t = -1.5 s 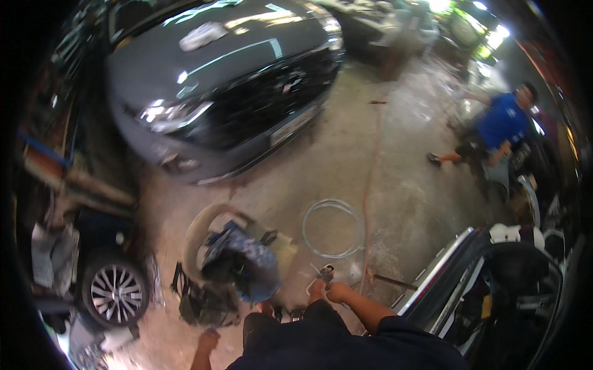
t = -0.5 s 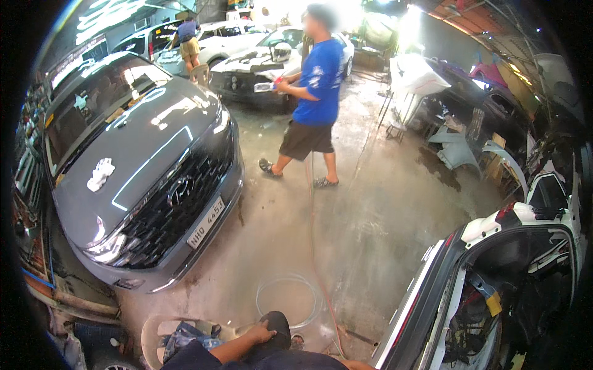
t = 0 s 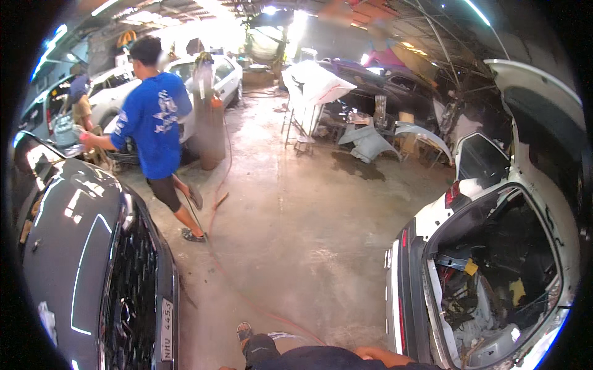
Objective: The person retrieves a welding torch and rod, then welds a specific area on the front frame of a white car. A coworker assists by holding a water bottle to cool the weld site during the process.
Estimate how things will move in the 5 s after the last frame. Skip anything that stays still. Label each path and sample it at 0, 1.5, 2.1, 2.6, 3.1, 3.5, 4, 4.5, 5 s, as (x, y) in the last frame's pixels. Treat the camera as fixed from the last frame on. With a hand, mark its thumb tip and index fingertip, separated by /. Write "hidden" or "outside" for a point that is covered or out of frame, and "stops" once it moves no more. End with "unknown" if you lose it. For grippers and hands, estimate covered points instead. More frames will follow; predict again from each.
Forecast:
coiled bundle of silver welding wire: hidden hidden hidden hidden hidden (218, 174) (145, 137) (124, 147) (98, 155)
left hand: (242, 364)/(238, 364) (285, 335)/(288, 340) (234, 309)/(235, 316) (195, 301)/(193, 308) (164, 223)/(163, 227) (150, 192)/(145, 197) (147, 140)/(146, 142) (124, 150)/(124, 153) (99, 155)/(98, 158)
right hand: (349, 358)/(350, 361) (319, 236)/(315, 235) (295, 239)/(289, 239) (280, 234)/(276, 235) (257, 223)/(257, 225) (209, 168)/(209, 171) (144, 129)/(143, 134) (124, 139)/(125, 143) (99, 150)/(100, 153)

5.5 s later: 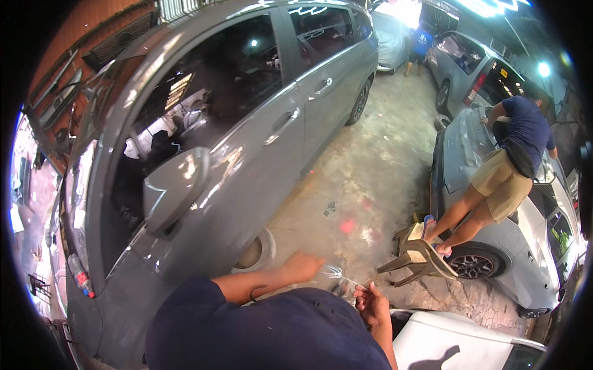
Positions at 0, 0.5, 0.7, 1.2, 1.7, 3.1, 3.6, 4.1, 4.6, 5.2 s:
coiled bundle of silver welding wire: (331, 272) (363, 192) (373, 174) (414, 120) (447, 112) (486, 101) stops
left hand: (317, 269)/(317, 265) (359, 191)/(357, 189) (368, 172)/(367, 171) (406, 125)/(406, 124) (442, 113)/(446, 112) (487, 100)/(489, 102) stops
right hand: (373, 281)/(358, 288) (404, 186)/(395, 194) (410, 166)/(403, 172) (440, 132)/(435, 134) (453, 109)/(452, 112) (484, 116)/(486, 121) (472, 159)/(470, 163) (457, 167)/(456, 170) (465, 169)/(465, 173) (463, 175)/(463, 180)

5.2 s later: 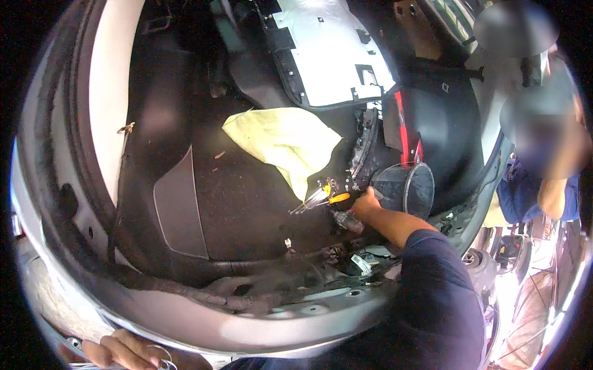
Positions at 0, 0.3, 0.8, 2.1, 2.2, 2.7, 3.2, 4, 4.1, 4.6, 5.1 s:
coiled bundle of silver welding wire: (148, 362) (102, 354) (80, 330) (473, 273) (475, 274) (459, 229) (463, 218) (483, 206) (485, 205) (493, 200) (494, 209)
black cordless drill: (352, 216) (408, 248) (522, 323) hidden hidden hidden hidden (487, 250) (490, 246) (489, 242) (492, 247)
right hand: (357, 212)/(358, 206) (382, 224)/(387, 208) (491, 308)/(502, 290) (405, 310)/(399, 312) (411, 307)/(405, 310) (438, 287)/(434, 290) (456, 271)/(452, 274) (478, 248)/(474, 251) (482, 245)/(478, 248) (482, 242)/(479, 244) (493, 244)/(491, 244)

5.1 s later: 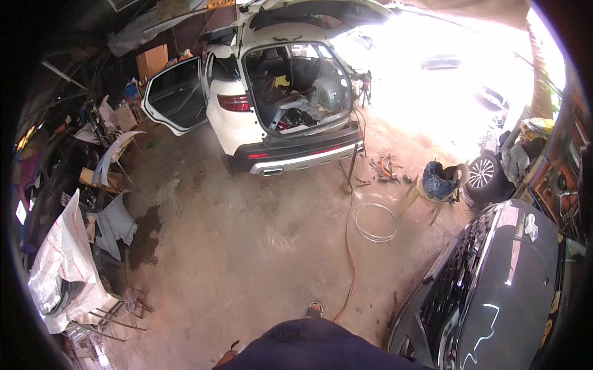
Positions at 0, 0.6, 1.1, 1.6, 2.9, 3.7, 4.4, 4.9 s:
coiled bundle of silver welding wire: (232, 328) (239, 246) (234, 189) (260, 183) (282, 129) (331, 137) (323, 115) (320, 119)
black cordless drill: (377, 323) (357, 227) (330, 158) (313, 117) (310, 118) (310, 118) hidden hidden
small gold lighter: hidden hidden hidden hidden (304, 135) (332, 140) (328, 120) hidden
left hand: (243, 351)/(239, 352) (238, 251)/(236, 252) (237, 191)/(236, 193) (261, 182)/(258, 186) (284, 131)/(283, 131) (334, 142)/(333, 142) (328, 115)/(327, 117) (321, 116)/(322, 118)
right hand: (378, 362)/(378, 358) (354, 236)/(361, 245) (355, 214)/(363, 218) (314, 128)/(320, 132) (306, 136)/(305, 138) (385, 173)/(390, 176) (414, 174)/(418, 178) (430, 145)/(432, 148)

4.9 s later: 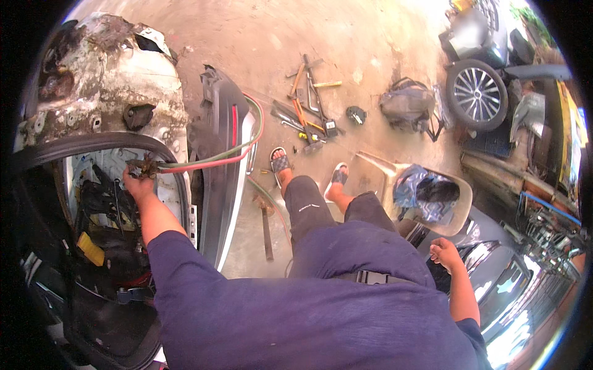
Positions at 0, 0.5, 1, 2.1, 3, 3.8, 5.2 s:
coiled bundle of silver welding wire: (132, 174) (150, 247) (259, 109) hidden hidden hidden hidden
brass welding torch with hoses: (141, 168) (159, 232) (248, 64) hidden hidden hidden hidden
left hand: (125, 165)/(131, 160) (152, 229)/(157, 230) (298, 94)/(272, 98) unknown
right hand: (432, 247)/(432, 246) (429, 159)/(429, 158) outside unknown

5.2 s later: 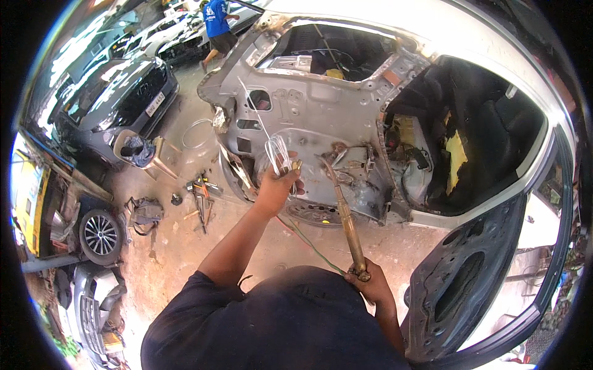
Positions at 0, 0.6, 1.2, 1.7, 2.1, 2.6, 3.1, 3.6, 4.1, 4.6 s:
coiled bundle of silver welding wire: (280, 161) (285, 164) (280, 188) (299, 241) (312, 244) (317, 205) (334, 180) (341, 178) stops
brass welding torch with hoses: (350, 231) (346, 241) (356, 243) (422, 255) (431, 255) (388, 238) (380, 208) (385, 205) stops
small gold lighter: (296, 166) (299, 172) (290, 203) (302, 206) (311, 208) (323, 211) (345, 182) stops
left hand: (298, 172)/(296, 157) (302, 177)/(298, 162) (296, 195)/(293, 183) (306, 251)/(306, 246) (320, 252)/(314, 227) (320, 217)/(322, 192) (350, 173)/(346, 169) (353, 174)/(347, 169) stops
right hand: (345, 278)/(352, 270) (342, 286)/(348, 277) (348, 285)/(352, 282) (403, 299)/(423, 268) (425, 283)/(422, 285) (391, 269)/(389, 272) (383, 234)/(379, 238) (389, 232)/(388, 237) (382, 235)/(389, 235) (381, 236)/(389, 235)

